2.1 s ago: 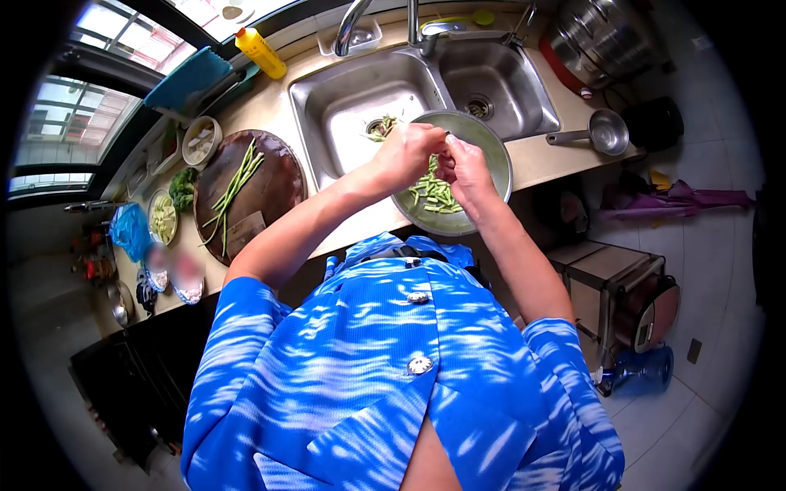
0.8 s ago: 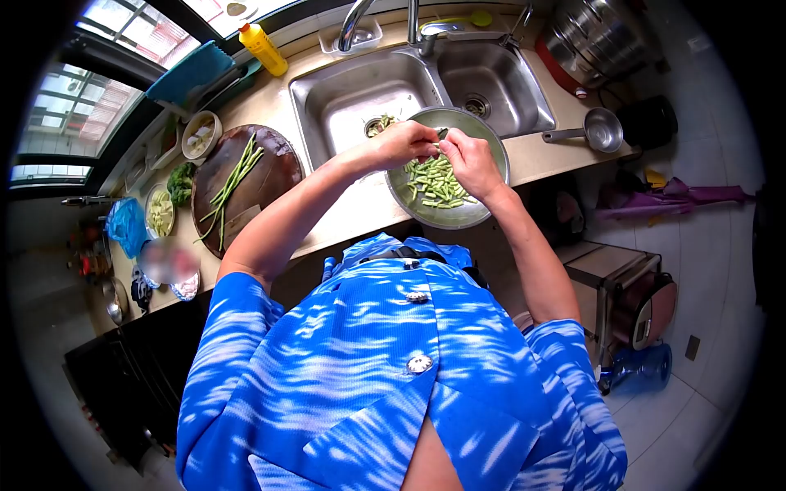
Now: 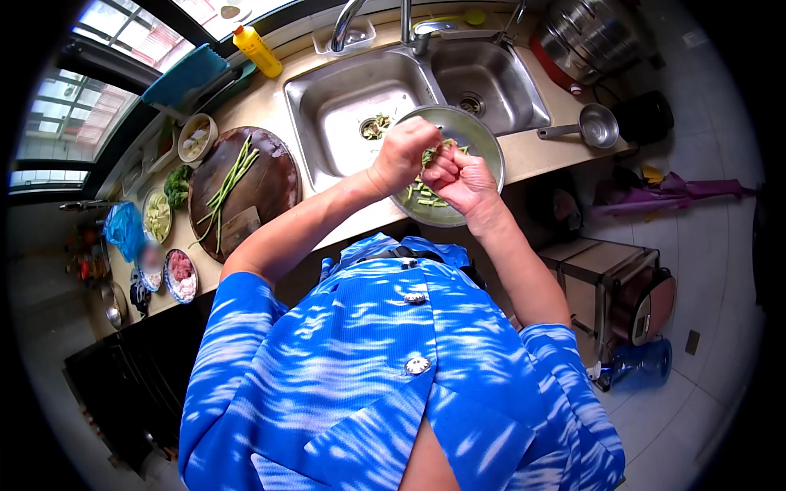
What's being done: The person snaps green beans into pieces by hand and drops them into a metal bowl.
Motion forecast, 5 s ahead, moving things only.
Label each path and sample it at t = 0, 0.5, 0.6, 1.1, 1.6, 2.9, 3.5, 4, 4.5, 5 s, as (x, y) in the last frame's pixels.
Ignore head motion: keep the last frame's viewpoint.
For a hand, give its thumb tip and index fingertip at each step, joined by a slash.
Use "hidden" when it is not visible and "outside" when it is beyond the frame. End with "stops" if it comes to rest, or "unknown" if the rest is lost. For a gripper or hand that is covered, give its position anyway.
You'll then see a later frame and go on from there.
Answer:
long green bean: (440, 133) (393, 176) (392, 178) (441, 151) (446, 145) (442, 149) (443, 129) (441, 145) (442, 147) (441, 156)
left hand: (431, 139)/(436, 140) (435, 109)/(438, 119) (438, 110)/(449, 130) (440, 159)/(434, 167) (449, 160)/(446, 158) (441, 166)/(441, 162) (443, 132)/(448, 133) (441, 125)/(451, 156) (446, 158)/(445, 167) (446, 145)/(449, 142)
right hand: (449, 136)/(449, 150) (454, 136)/(453, 139) (436, 147)/(441, 151) (447, 147)/(453, 157) (448, 142)/(443, 158) (443, 149)/(449, 158) (465, 133)/(468, 154) (451, 144)/(453, 145) (447, 147)/(453, 154) (459, 138)/(465, 155)

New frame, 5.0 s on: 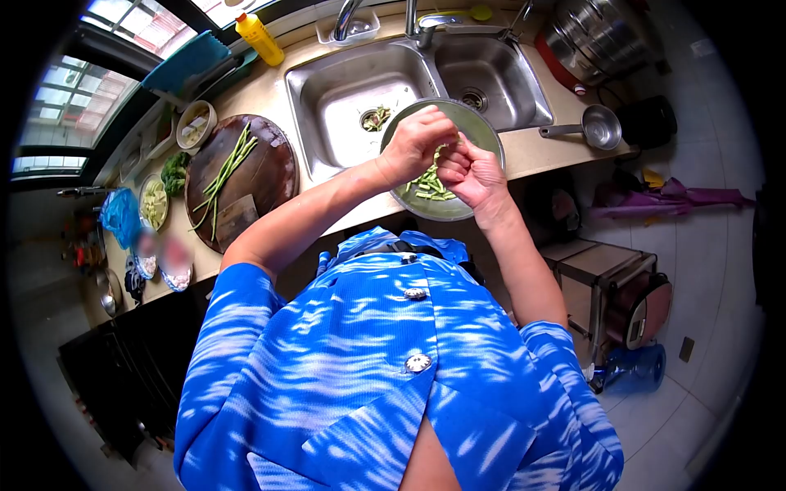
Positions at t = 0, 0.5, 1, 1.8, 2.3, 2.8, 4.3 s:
left hand: (446, 138)/(449, 134) (439, 134)/(453, 142) (439, 156)/(450, 133) (454, 154)/(465, 148) (430, 130)/(436, 135) (442, 151)/(432, 137) (247, 140)/(233, 138)
right hand: (460, 131)/(465, 149) (464, 141)/(464, 136) (444, 144)/(449, 144) (461, 127)/(464, 139) (447, 142)/(435, 157) (445, 157)/(443, 157) (423, 147)/(424, 153)

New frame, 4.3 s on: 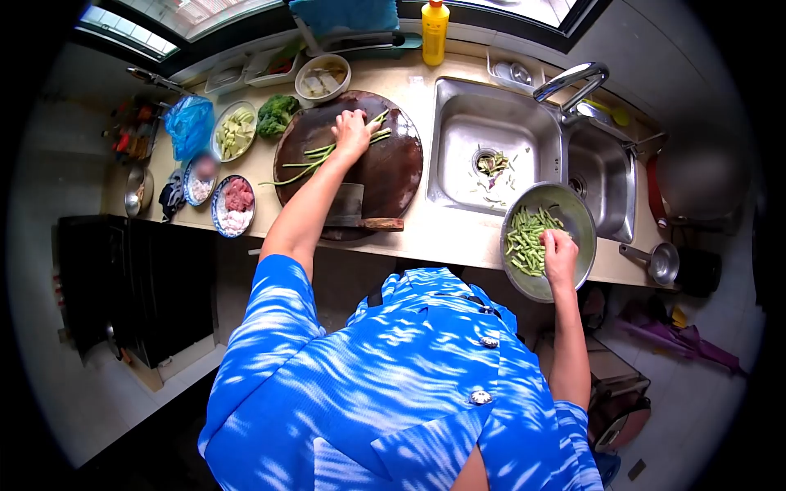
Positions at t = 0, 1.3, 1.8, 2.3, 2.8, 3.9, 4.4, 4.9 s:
long green bean: (340, 146) (496, 155) (601, 227) (643, 262) (643, 267) (631, 258) (639, 267) (630, 275)
left hand: (377, 125)/(363, 114) (461, 155)/(484, 146) (545, 194)/(550, 190) (575, 221)/(588, 222) (575, 221)/(604, 218) (574, 225)/(575, 221) (581, 224)/(590, 225) (567, 224)/(615, 203)
right hand: (549, 232)/(545, 236) (496, 153)/(499, 134) (562, 205)/(565, 206) (591, 215)/(590, 234) (558, 250)/(549, 253) (598, 221)/(592, 231) (596, 216)/(580, 228) (600, 225)/(583, 223)

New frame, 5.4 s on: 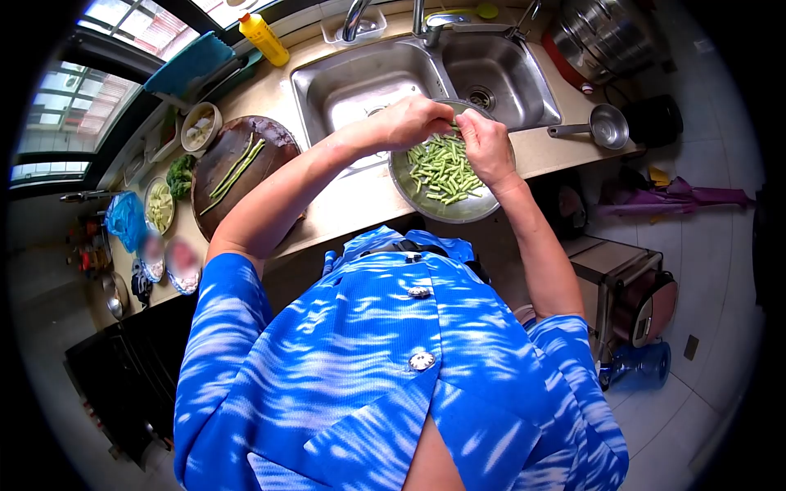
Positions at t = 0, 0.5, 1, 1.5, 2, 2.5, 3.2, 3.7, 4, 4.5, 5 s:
left hand: (446, 130)/(448, 124) (454, 117)/(456, 115) (443, 134)/(476, 79) (442, 130)/(443, 123) (458, 125)/(461, 122) (448, 139)/(474, 87) (460, 138)/(461, 133) (443, 147)/(470, 97) (453, 148)/(476, 100) (457, 146)/(459, 139) (460, 138)/(463, 131)
right hand: (459, 115)/(463, 127) (472, 119)/(474, 133) (453, 125)/(454, 124) (457, 121)/(461, 132) (475, 114)/(474, 137) (459, 128)/(459, 134) (471, 118)/(459, 138) (471, 130)/(467, 140) (457, 135)/(459, 140) (460, 131)/(462, 143) (473, 124)/(475, 143)

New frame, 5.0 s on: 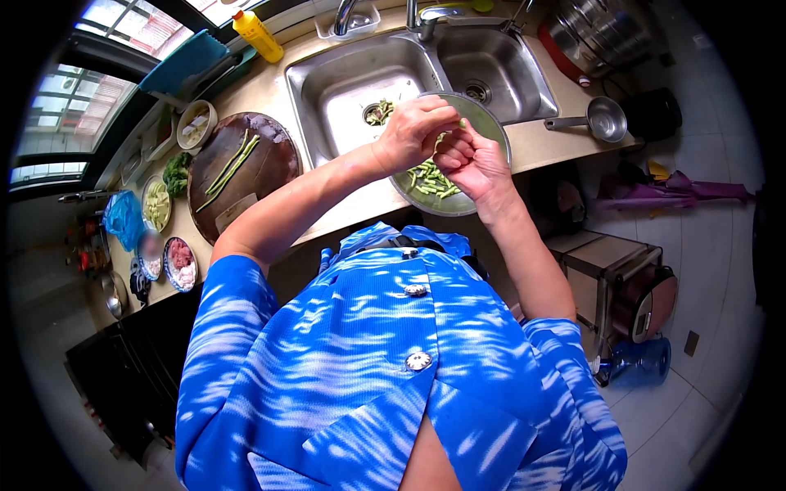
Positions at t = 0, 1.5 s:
long green bean: (459, 123) (456, 138)
left hand: (452, 129)/(455, 122) (450, 146)/(453, 141)
right hand: (466, 115)/(468, 134) (459, 130)/(456, 152)

